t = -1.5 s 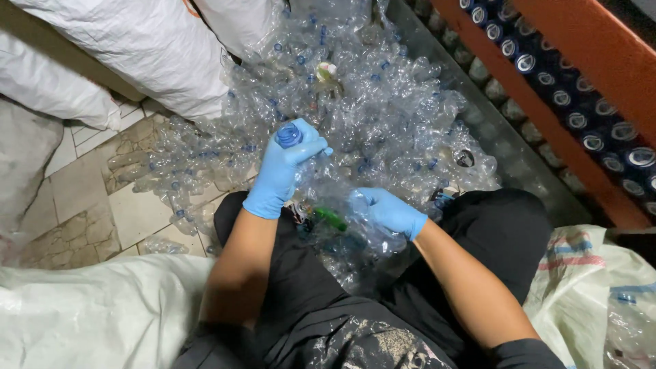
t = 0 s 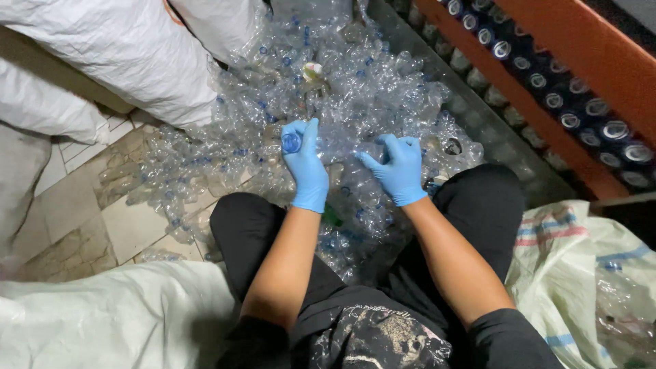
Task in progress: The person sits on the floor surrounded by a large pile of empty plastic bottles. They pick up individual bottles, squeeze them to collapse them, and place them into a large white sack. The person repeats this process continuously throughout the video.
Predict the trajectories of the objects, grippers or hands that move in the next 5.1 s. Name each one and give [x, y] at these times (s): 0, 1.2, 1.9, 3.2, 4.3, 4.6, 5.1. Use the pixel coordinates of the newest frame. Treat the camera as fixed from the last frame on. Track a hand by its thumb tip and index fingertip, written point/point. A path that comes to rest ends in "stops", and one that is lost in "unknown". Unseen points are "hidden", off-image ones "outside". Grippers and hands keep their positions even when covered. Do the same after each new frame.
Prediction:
clear plastic bottle with blue neck: [340, 149] [644, 319] hidden hidden hidden hidden hidden
left hand: [318, 121]/[308, 135] [528, 244]/[551, 223] [323, 153]/[328, 146] [341, 151]/[342, 151] [343, 160]/[337, 157] [343, 167]/[340, 165] [320, 146]/[314, 154]
right hand: [360, 152]/[380, 143] [655, 338]/outside [529, 150]/[533, 133] [353, 202]/[340, 192] [344, 192]/[344, 183] [359, 183]/[346, 194] [344, 198]/[349, 160]

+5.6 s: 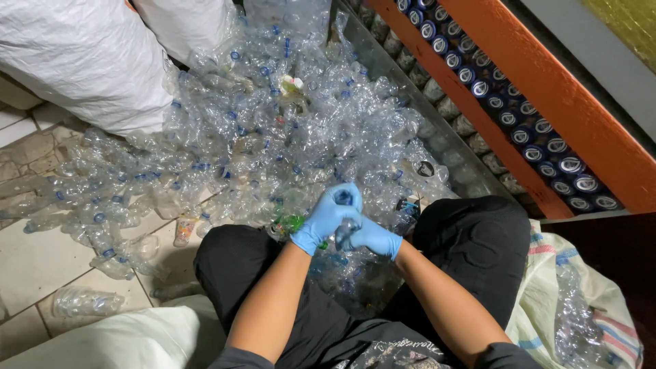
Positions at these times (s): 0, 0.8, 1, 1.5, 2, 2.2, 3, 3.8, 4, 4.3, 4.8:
clear plastic bottle with blue neck: [344, 221] [499, 195] [647, 239] [585, 307] hidden hidden hidden hidden hidden hidden hidden
clear plastic bottle with orange neck: hidden hidden hidden hidden hidden hidden hidden [334, 160] [353, 149] [359, 145] [358, 161]
left hand: [364, 219]/[360, 207] [357, 199]/[361, 187] [360, 211]/[359, 202] [359, 223]/[358, 217] [326, 220]/[327, 210] [311, 226]/[314, 210] [306, 142]/[306, 138] [342, 162]/[328, 139] [351, 159]/[341, 145] [356, 169]/[348, 149] [366, 178]/[363, 188]
right hand: [340, 248]/[336, 233] [475, 220]/[515, 176] [613, 257]/outside [584, 320]/[603, 313] [585, 220]/[588, 204] [519, 184]/[513, 165] [325, 218]/[316, 193] [338, 150]/[334, 150] [355, 135]/[350, 131] [356, 132]/[361, 119] [349, 156]/[356, 150]

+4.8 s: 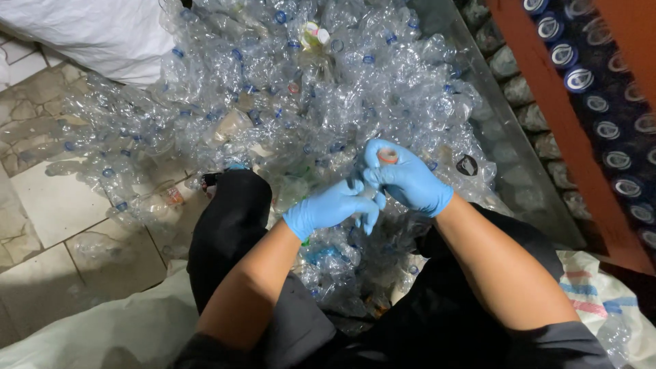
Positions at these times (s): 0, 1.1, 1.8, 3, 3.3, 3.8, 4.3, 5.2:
clear plastic bottle with orange neck: [374, 182] outside [621, 365] hidden hidden hidden hidden hidden
clear plastic bottle with pale neck: hidden hidden hidden hidden [408, 173] [352, 169] [336, 170] [323, 178]
left hand: [380, 207]/[374, 222] [342, 210]/[336, 193] [323, 218]/[319, 207] [336, 187]/[330, 180] [339, 193]/[334, 178] [310, 143]/[324, 138] [308, 129]/[302, 129] [280, 131]/[290, 138]
right hand: [364, 172]/[375, 165] outside [637, 364]/outside [401, 222]/[401, 210] [413, 185]/[426, 168] [388, 187]/[367, 172] [342, 197]/[349, 146] [344, 185]/[352, 147]

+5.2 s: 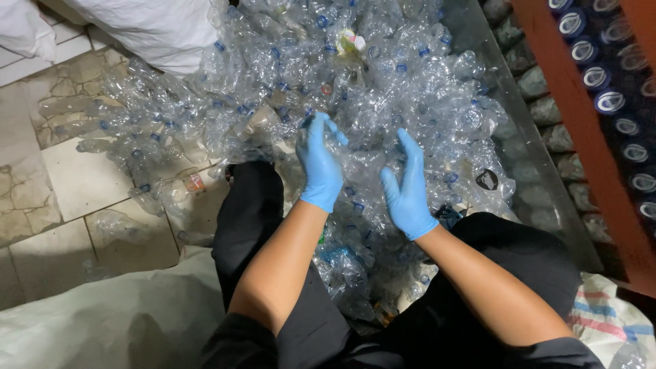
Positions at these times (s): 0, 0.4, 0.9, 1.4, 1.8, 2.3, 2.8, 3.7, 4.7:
clear plastic bottle with pale neck: [359, 162] [357, 160] [356, 172] [367, 194] [371, 222] [367, 237] [409, 161] outside hidden
left hand: [321, 114]/[329, 123] [334, 122]/[346, 127] [368, 136]/[371, 143] [386, 164]/[382, 183] [388, 200]/[382, 214] [378, 223]/[377, 231] [369, 153]/[366, 136] [347, 195]/[343, 187] [352, 166]/[348, 155]
right hand: [380, 169]/[391, 134] [370, 175]/[370, 140] [358, 199]/[358, 188] [359, 238]/[358, 225] [383, 262]/[372, 253] [387, 272]/[370, 254] [401, 197]/[411, 170] outside [389, 200]/[391, 184]

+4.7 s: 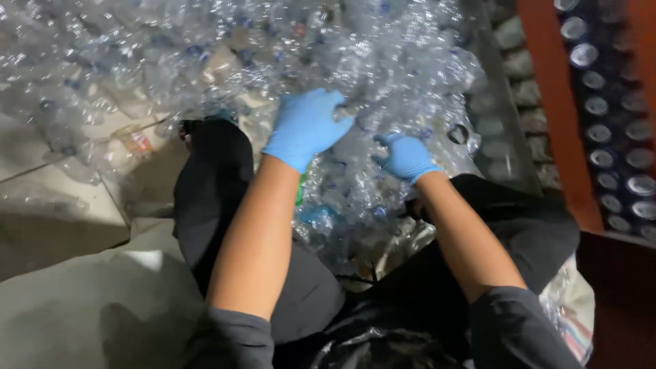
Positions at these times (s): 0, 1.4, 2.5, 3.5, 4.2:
clear plastic bottle with blue neck: hidden [408, 130] [391, 108] [428, 134] [399, 110]
left hand: [349, 118]/[342, 106] [402, 164]/[383, 155] [358, 133]/[356, 135] [417, 158]/[400, 163] [384, 134]/[379, 116]
right hand: [375, 157]/[376, 140] [413, 103]/[421, 104] [410, 92]/[424, 65] [461, 129]/[447, 126] [413, 81]/[419, 83]

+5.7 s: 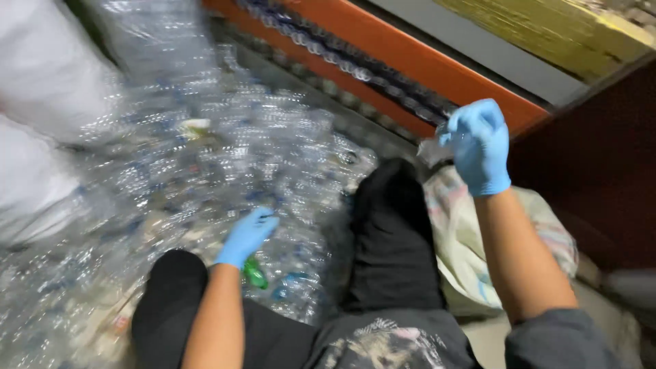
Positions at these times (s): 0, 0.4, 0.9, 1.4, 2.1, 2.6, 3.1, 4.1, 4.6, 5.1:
clear plastic bottle with blue neck: [439, 148] [570, 192] [516, 249] hidden hidden hidden hidden hidden hidden hidden
crumpled clear plastic bottle: hidden hidden hidden hidden hidden [280, 193] [276, 197] [284, 206] [291, 171] [300, 207]
left hand: [279, 222]/[273, 214] [276, 237]/[269, 234] [277, 238]/[271, 235] [261, 219]/[255, 216] [261, 202]/[255, 201] [274, 205]/[273, 191] [291, 207]/[283, 206] [296, 214]/[282, 220] [278, 184]/[277, 156] [300, 221]/[290, 211]
right hand: [463, 117]/[464, 121] [613, 184]/[607, 172] [527, 250]/[531, 236] [448, 131]/[445, 113] [298, 227]/[304, 212] [283, 201]/[275, 190] [302, 200]/[280, 188] [302, 201]/[298, 201] [296, 180]/[300, 171] [314, 201]/[317, 198]

